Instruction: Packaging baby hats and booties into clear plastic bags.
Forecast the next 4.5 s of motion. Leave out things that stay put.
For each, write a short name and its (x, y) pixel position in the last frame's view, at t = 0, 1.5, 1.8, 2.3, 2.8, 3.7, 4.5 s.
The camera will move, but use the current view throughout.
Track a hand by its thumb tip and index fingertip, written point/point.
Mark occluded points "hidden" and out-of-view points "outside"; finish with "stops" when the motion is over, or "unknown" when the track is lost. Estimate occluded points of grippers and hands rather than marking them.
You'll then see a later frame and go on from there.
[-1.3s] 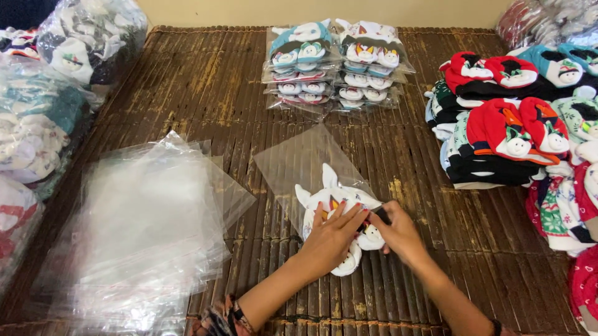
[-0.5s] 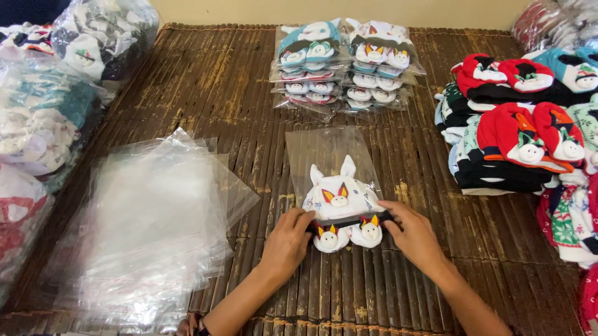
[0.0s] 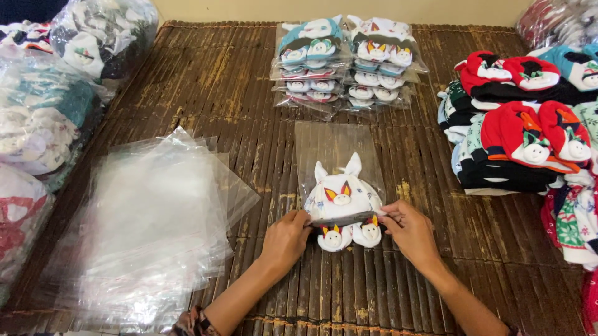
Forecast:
white baby hat and booties set: (343, 205) (346, 196) (355, 217) (361, 223) (357, 215) (349, 197) (338, 188)
clear plastic bag: (338, 173) (348, 175) (352, 200) (354, 202) (350, 202) (345, 195) (341, 204)
left hand: (306, 229)/(307, 221) (315, 215)/(313, 209) (319, 231)/(322, 231) (329, 258)/(333, 247) (351, 267)/(369, 231) (370, 251)/(382, 225) (307, 230)/(306, 216)
right hand: (383, 219)/(382, 209) (381, 224)/(372, 206) (390, 234)/(391, 232) (417, 250)/(413, 244) (360, 291)/(368, 255) (335, 244)/(347, 211) (402, 272)/(394, 270)

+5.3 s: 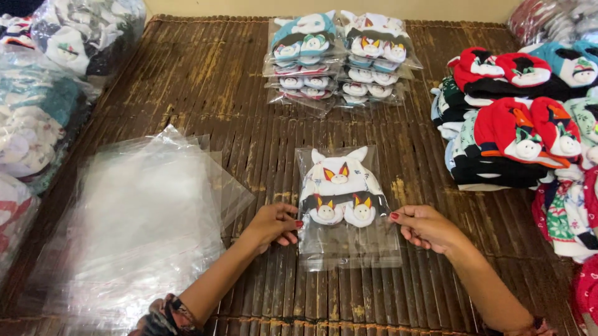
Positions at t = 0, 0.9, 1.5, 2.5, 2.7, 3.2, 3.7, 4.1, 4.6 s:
white baby hat and booties set: (341, 189) (339, 184) (337, 186) (294, 137) (287, 135) (291, 131) stops
clear plastic bag: (345, 207) (341, 191) (337, 186) (294, 137) (287, 135) (291, 131) stops
stack of baby hats and booties: (509, 147) (509, 147) (509, 147) (509, 147) (509, 147) (509, 147) (501, 137) (500, 143) (503, 212)
red baby hat with white ears: (509, 130) (509, 130) (509, 130) (509, 130) (509, 130) (509, 130) (509, 130) (508, 129) (508, 205)
red baby bootie with white face: (520, 131) (520, 131) (520, 131) (520, 131) (520, 131) (520, 131) (520, 131) (519, 132) (518, 212)
red baby bootie with white face: (557, 128) (557, 128) (557, 128) (557, 128) (557, 128) (557, 128) (557, 128) (552, 126) (564, 216)
left hand: (299, 224)/(295, 212) (294, 212)/(297, 211) (297, 202)/(287, 199) (264, 154)/(262, 142) (254, 155)/(253, 139) (272, 157)/(259, 135) (344, 214)/(345, 187) (341, 216)/(341, 192) (341, 225)/(342, 201)
right hand: (394, 213)/(393, 219) (396, 216)/(389, 214) (388, 217)/(385, 211) (324, 157)/(322, 141) (319, 155)/(317, 136) (398, 207)/(388, 182) (439, 173)/(433, 156) (443, 184)/(442, 175) (429, 239)/(430, 223)

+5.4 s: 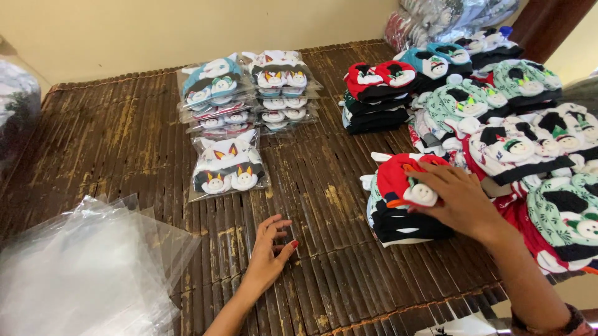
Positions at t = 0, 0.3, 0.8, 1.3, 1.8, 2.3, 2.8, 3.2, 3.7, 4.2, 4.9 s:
red baby hat with white ears: (408, 177) (415, 172) (381, 123) (263, 238) (276, 234) (286, 235) (278, 236) (278, 232) (271, 221) (275, 226) (275, 226)
red baby bootie with white face: (416, 185) (422, 168) (388, 120) (235, 259) (249, 253) (254, 241) (274, 218) (296, 216) (276, 259) (272, 266) (261, 265)
red baby bootie with white face: (439, 171) (439, 167) (410, 127) (269, 240) (279, 234) (330, 206) stops
left hand: (295, 247)/(292, 224) (294, 248)/(293, 224) (281, 228)/(294, 225) (246, 232)/(227, 217) (268, 255)/(254, 225) (264, 234)/(256, 218) (265, 236)/(255, 220) (267, 257)/(265, 252) (262, 231)/(260, 227) (269, 255)/(271, 240) (264, 262)/(267, 242)
right hand: (417, 210)/(412, 171) (431, 180)/(435, 172) (402, 145)/(407, 116) (290, 244)/(278, 229) (295, 233)/(300, 217) (344, 206)/(342, 185) (306, 230)/(298, 212) (322, 208)/(319, 199) (311, 266)/(291, 254) (283, 281)/(277, 259) (281, 276)/(273, 257)

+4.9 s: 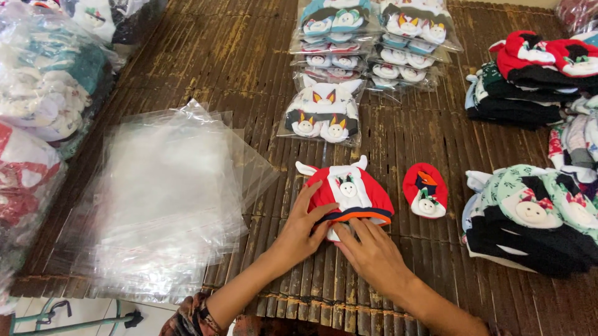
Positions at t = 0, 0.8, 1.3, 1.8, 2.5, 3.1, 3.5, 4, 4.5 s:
red baby bootie with white face: (425, 190) (425, 190) (425, 190) (425, 190) (425, 190) (419, 183) (425, 209) (375, 247) (364, 231)
left hand: (327, 225)/(337, 208) (329, 233)/(335, 224) (330, 235)/(333, 226) (323, 233)/(333, 227) (319, 221)/(330, 212) (348, 221)/(356, 207) (359, 216)/(363, 211) (354, 213)/(356, 210) (358, 214)/(357, 211)
right hand: (340, 245)/(337, 224) (352, 238)/(347, 225) (344, 239)/(344, 234) (349, 237)/(349, 230) (375, 215)/(371, 205) (422, 206)/(416, 189) (434, 215)/(442, 186) (385, 267)/(370, 253) (360, 243)/(351, 223)

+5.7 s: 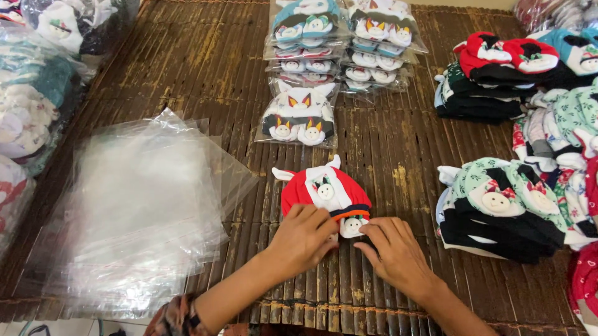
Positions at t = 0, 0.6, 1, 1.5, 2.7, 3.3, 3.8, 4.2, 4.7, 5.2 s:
red baby bootie with white face: (330, 238) (327, 238) (322, 244) (314, 240) stops
red baby bootie with white face: (354, 226) (354, 226) (355, 233) (351, 235) stops
left hand: (333, 240)/(333, 230) (318, 246)/(326, 229) (309, 259)/(320, 238) (304, 234)/(312, 226) (335, 230)/(336, 223) (337, 234)/(341, 220) (345, 228)/(348, 222) (342, 222)/(350, 206) (303, 210)/(307, 203) (299, 240)/(307, 222)
right hand: (359, 246)/(361, 229) (354, 239)/(350, 226) (357, 247)/(352, 235) (374, 228)/(370, 221) (359, 227)/(356, 221) (373, 229)/(363, 221) (362, 232)/(365, 228) (360, 226)/(366, 209) (366, 221)/(367, 209) (321, 245)/(323, 238)

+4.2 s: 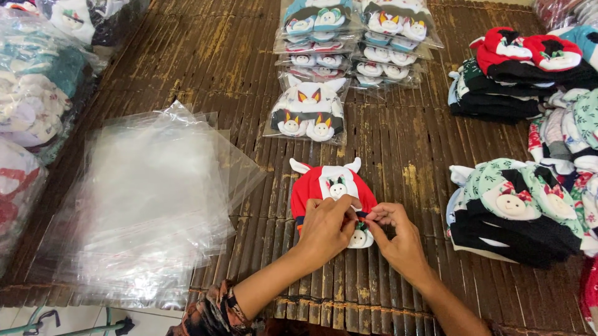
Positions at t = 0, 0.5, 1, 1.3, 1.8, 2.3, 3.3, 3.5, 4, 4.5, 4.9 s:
red baby hat with white ears: (334, 193) (335, 193) (335, 194) (336, 194) (330, 197) (330, 197) (329, 196) (330, 199) (404, 225) (358, 241) (357, 243)
red baby bootie with white face: (322, 239) (322, 239) (317, 241) (322, 240) (318, 241) (318, 241) (320, 240) (319, 243) (386, 275) (349, 291) (349, 295)
red baby bootie with white face: (360, 236) (360, 236) (355, 237) (352, 237) (347, 238) (346, 238) (355, 233) (355, 236) (433, 273) (392, 284) (391, 290)
clear plastic bag: (194, 168) (194, 168) (194, 168) (194, 168) (194, 168) (225, 173) (241, 175) (259, 157) (276, 173) (285, 181) (284, 178)
left hand: (350, 222)/(358, 206) (311, 208)/(315, 202) (306, 238)/(314, 220) (305, 240)/(313, 223) (217, 205)/(208, 195) (248, 195)/(252, 195) (238, 209)/(245, 191) (269, 200)/(278, 184) (289, 209)/(299, 198) (312, 211)/(321, 198) (313, 208)/(322, 191)
right hand: (368, 226)/(374, 210) (374, 222)/(376, 210) (328, 244)/(330, 237) (336, 231)/(335, 222) (360, 234)/(355, 226) (343, 235)/(333, 220) (345, 202)/(363, 205) (345, 203)/(353, 194) (428, 235)/(437, 221) (378, 249)/(387, 234) (374, 253)/(387, 230)

